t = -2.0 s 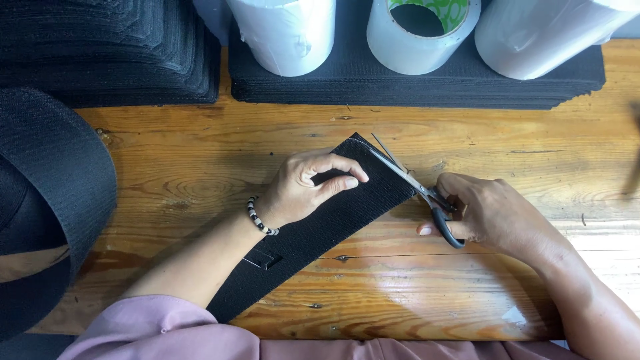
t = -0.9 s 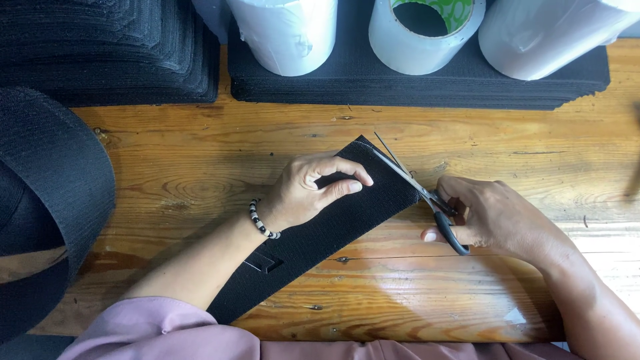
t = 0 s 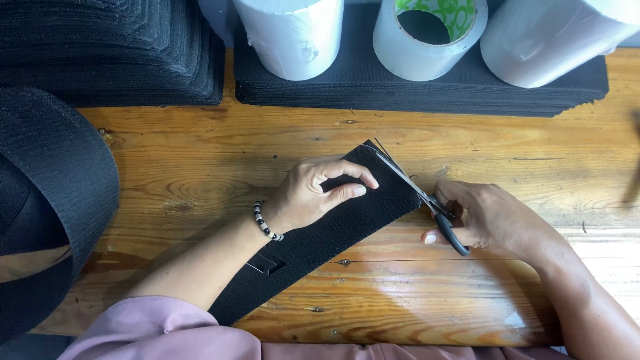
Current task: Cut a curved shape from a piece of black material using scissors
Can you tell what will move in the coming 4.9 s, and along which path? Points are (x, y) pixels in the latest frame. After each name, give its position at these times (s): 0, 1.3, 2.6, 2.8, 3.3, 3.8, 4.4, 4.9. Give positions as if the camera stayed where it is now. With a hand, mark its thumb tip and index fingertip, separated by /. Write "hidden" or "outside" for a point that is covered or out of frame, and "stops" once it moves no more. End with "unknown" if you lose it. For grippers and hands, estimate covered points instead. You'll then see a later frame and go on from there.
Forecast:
left hand: (365, 190)/(372, 184) (367, 191)/(374, 185) (371, 195)/(378, 189) (374, 196)/(381, 193) (374, 197)/(382, 192) (375, 199)/(384, 194) stops

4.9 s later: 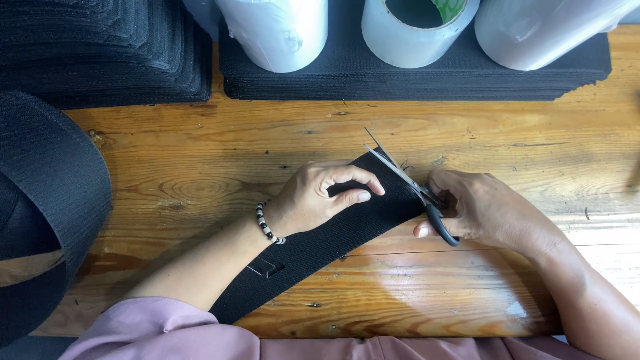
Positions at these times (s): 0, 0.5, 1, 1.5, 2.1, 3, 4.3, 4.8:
black-handled scissors: (415, 186) (414, 184) (414, 184) (413, 183) (410, 182) (408, 181) (409, 178) (406, 176)
right hand: (415, 233)/(448, 208) (415, 230)/(444, 207) (412, 229)/(442, 205) (413, 226)/(446, 203) (408, 230)/(442, 204) (408, 227)/(439, 203) (409, 221)/(444, 201) (408, 216)/(436, 200)

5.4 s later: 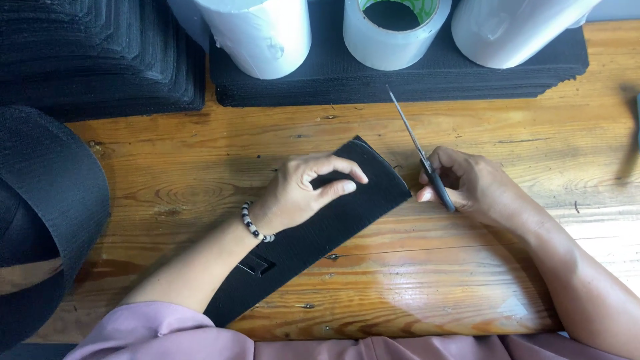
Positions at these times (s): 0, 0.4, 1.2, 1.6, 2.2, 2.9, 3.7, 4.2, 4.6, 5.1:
black fabric strip: (309, 231) (301, 223) (302, 227) (301, 224) (305, 227) (304, 226) (293, 216) (290, 214) (296, 216) (290, 214)
black-handled scissors: (423, 158) (430, 143) (425, 152) (416, 165) (423, 146) (428, 149) (405, 175) (402, 178) (413, 164) (402, 179)
left hand: (354, 187)/(361, 180) (344, 174)/(348, 165) (340, 172)/(345, 167) (340, 172)/(342, 165) (344, 173)/(353, 170) (343, 171)/(351, 165) (330, 157)/(336, 149) (324, 152)/(330, 144) (335, 158)/(340, 146) (325, 155)/(329, 142)
right hand: (417, 196)/(429, 186) (421, 178)/(430, 171) (414, 188)/(426, 183) (411, 201)/(416, 196) (393, 177)/(401, 169) (409, 177)/(421, 175) (402, 210)/(420, 198) (400, 216)/(417, 198) (405, 202)/(417, 189) (400, 217)/(419, 204)

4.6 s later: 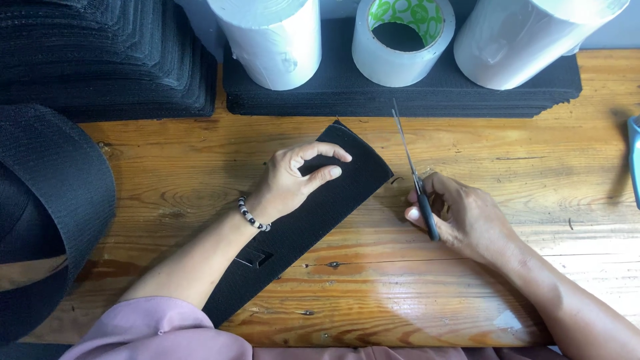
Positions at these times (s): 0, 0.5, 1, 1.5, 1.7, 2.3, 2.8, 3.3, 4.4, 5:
black fabric strip: (300, 222) (295, 220) (295, 220) (295, 220) (295, 221) (295, 221) (295, 220) (296, 222) (316, 237) (315, 236)
black-handled scissors: (415, 176) (404, 191) (400, 190) (400, 190) (398, 189) (398, 190) (398, 188) (409, 181) (415, 169) (420, 169)
left hand: (340, 167)/(346, 156) (331, 164)/(335, 152) (332, 165)/(336, 154) (332, 163)/(336, 154) (332, 164)/(337, 155) (332, 164)/(337, 155) (332, 163)/(337, 156) (333, 165)/(337, 156) (358, 174)/(359, 137) (352, 178)/(334, 184)
right hand: (406, 212)/(418, 201) (401, 228)/(419, 215) (399, 230)/(419, 213) (397, 227)/(417, 214) (397, 227)/(416, 215) (394, 227)/(413, 217) (395, 227)/(413, 216) (402, 217)/(414, 210) (396, 198)/(402, 196) (397, 197)/(406, 195)

